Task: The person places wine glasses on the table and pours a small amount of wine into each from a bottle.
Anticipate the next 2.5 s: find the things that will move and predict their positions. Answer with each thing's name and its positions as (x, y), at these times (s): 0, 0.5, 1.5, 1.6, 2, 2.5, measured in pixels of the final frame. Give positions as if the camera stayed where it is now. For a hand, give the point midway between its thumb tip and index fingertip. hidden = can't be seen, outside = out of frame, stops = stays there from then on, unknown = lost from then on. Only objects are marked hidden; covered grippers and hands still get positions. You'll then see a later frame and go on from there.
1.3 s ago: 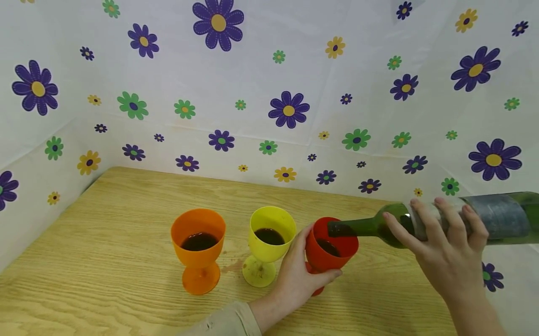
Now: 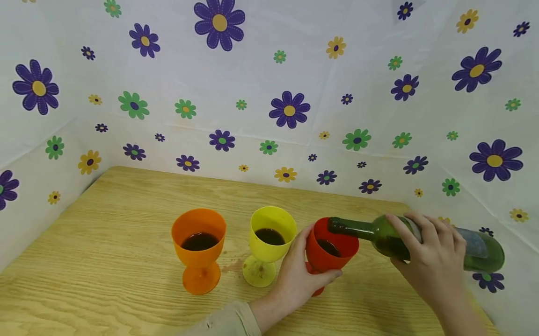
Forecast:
green glass wine bottle: (420, 241) (396, 243) (407, 228) (407, 228) (409, 228) (413, 231)
right hand: (388, 237) (376, 235) (410, 208) (410, 208) (412, 211) (416, 214)

